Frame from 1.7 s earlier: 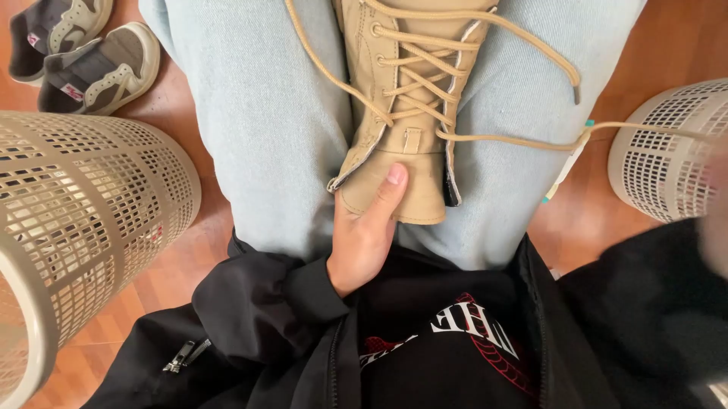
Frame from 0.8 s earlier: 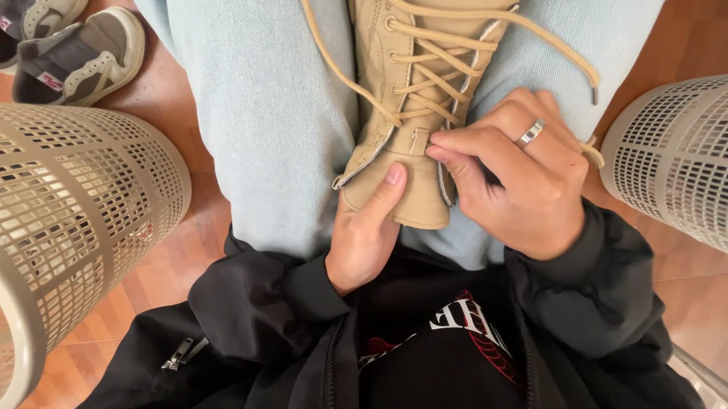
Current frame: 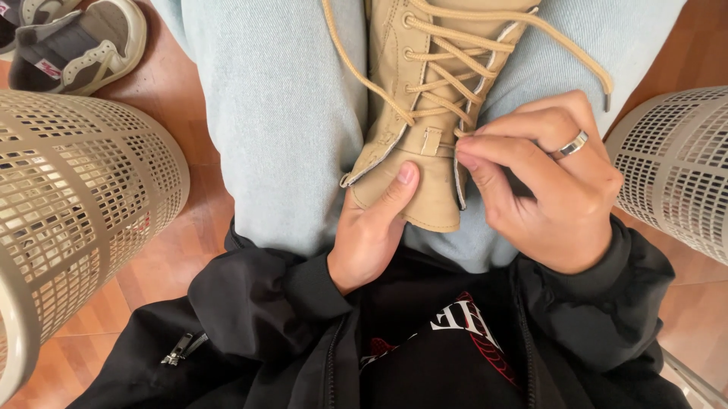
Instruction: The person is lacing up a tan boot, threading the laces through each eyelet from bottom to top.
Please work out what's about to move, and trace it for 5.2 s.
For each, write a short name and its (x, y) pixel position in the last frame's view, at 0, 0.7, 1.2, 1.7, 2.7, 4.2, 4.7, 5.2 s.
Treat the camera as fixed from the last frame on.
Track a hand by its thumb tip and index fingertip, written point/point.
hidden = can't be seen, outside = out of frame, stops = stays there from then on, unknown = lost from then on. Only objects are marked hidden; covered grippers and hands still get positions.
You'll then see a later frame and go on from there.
tan boot: (430, 102) (431, 102) (431, 103) (445, 97) (456, 100) (458, 103) (469, 93) (471, 81)
tan shoelace: (446, 77) (445, 77) (444, 78) (454, 77) (470, 81) hidden hidden (459, 146)
left hand: (406, 175)/(425, 146) (409, 177)/(424, 148) (413, 176)/(430, 154) (402, 253)/(389, 260) (436, 141)/(438, 138) unknown
right hand: (461, 139)/(461, 143) (456, 134)/(453, 138) (448, 135)/(449, 137) (417, 231)/(448, 136) (459, 164)/(468, 138) (433, 171)/(459, 151) (389, 190)/(398, 129) (489, 196)/(478, 208)

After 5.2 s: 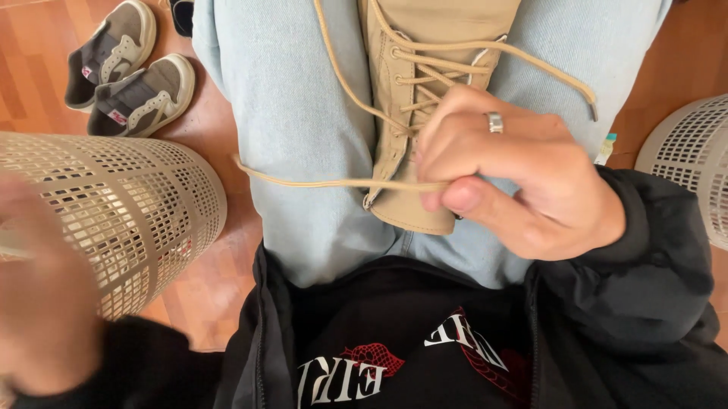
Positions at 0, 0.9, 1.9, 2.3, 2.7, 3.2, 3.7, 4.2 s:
tan boot: (430, 102) (430, 102) (430, 102) (430, 102) (427, 79) (425, 77) (416, 81) (415, 86)
tan shoelace: (409, 148) (440, 136) (449, 95) (451, 86) (441, 80) (438, 78) (428, 80) (432, 88)
right hand: (437, 191)/(434, 204) (647, 119)/(604, 162) (655, 44)/(654, 21) (604, 137)/(637, 117) (411, 162)/(413, 151) (408, 158)/(405, 147) (402, 156)/(400, 145) (406, 152)/(402, 142)

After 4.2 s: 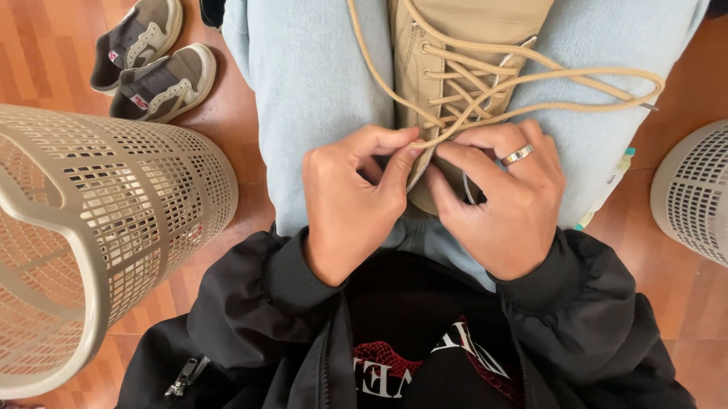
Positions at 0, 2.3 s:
tan boot: (457, 93) (473, 114)
tan shoelace: (475, 97) (487, 147)
left hand: (413, 151)/(412, 133) (256, 325)/(297, 322)
right hand: (438, 159)/(437, 149) (667, 106)/(674, 116)

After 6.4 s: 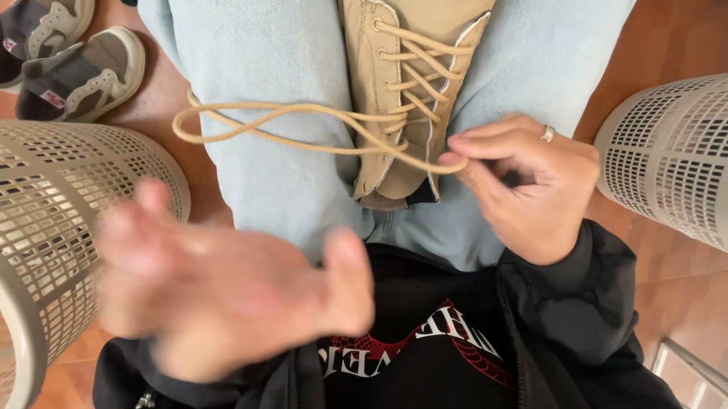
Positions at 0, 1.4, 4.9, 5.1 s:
tan shoelace: (381, 119) (385, 116) (418, 119) (418, 115)
left hand: (332, 231)/(160, 281) (397, 151)/(401, 149) (382, 182)/(388, 178) (381, 182)/(390, 178)
right hand: (441, 154)/(454, 143) (425, 156)/(433, 147) (637, 213)/(604, 192) (469, 196)/(473, 181)

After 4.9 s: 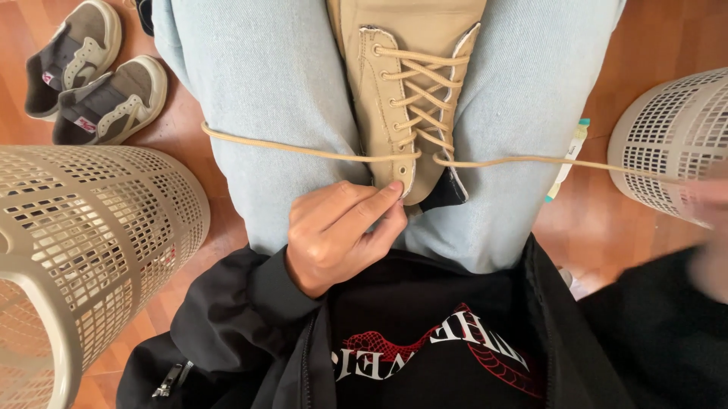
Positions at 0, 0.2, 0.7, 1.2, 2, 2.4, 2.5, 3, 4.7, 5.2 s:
tan boot: (409, 97) (409, 96) (401, 97) (402, 94) (399, 99) (403, 96) (402, 98) (407, 97) (396, 96) (395, 100)
tan shoelace: (425, 123) (423, 120) (412, 102) (414, 97) (408, 91) (414, 103) (413, 103) (412, 116) hidden hidden
left hand: (389, 185)/(394, 181) (388, 185)/(396, 181) (392, 197)/(398, 187) (393, 202)/(399, 190) (390, 194)/(389, 188) (384, 186)/(388, 180) (384, 182)/(386, 180) (382, 185)/(378, 184) (386, 178)/(386, 153) (392, 188)/(386, 179)
right hand: (647, 212)/(614, 191) (475, 197)/(477, 182) (437, 171)/(421, 169) (429, 172)/(424, 181) (416, 167)/(391, 150) (421, 146)/(404, 148) (415, 147)/(398, 152) (410, 163)/(421, 161) unknown

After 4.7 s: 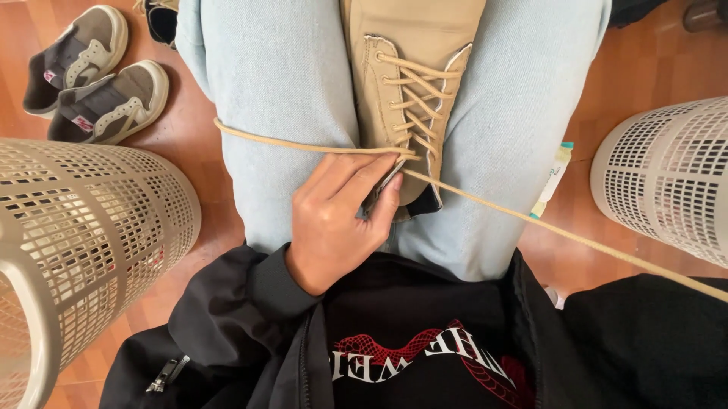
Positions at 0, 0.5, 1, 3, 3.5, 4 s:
tan boot: (409, 100) (409, 102) (417, 100) (431, 95) (424, 95) (425, 94)
left hand: (395, 178)/(397, 153) (401, 187)/(397, 177) (415, 204)/(397, 204) (389, 180)/(386, 171) (384, 179)/(382, 172) (383, 178)/(382, 165)

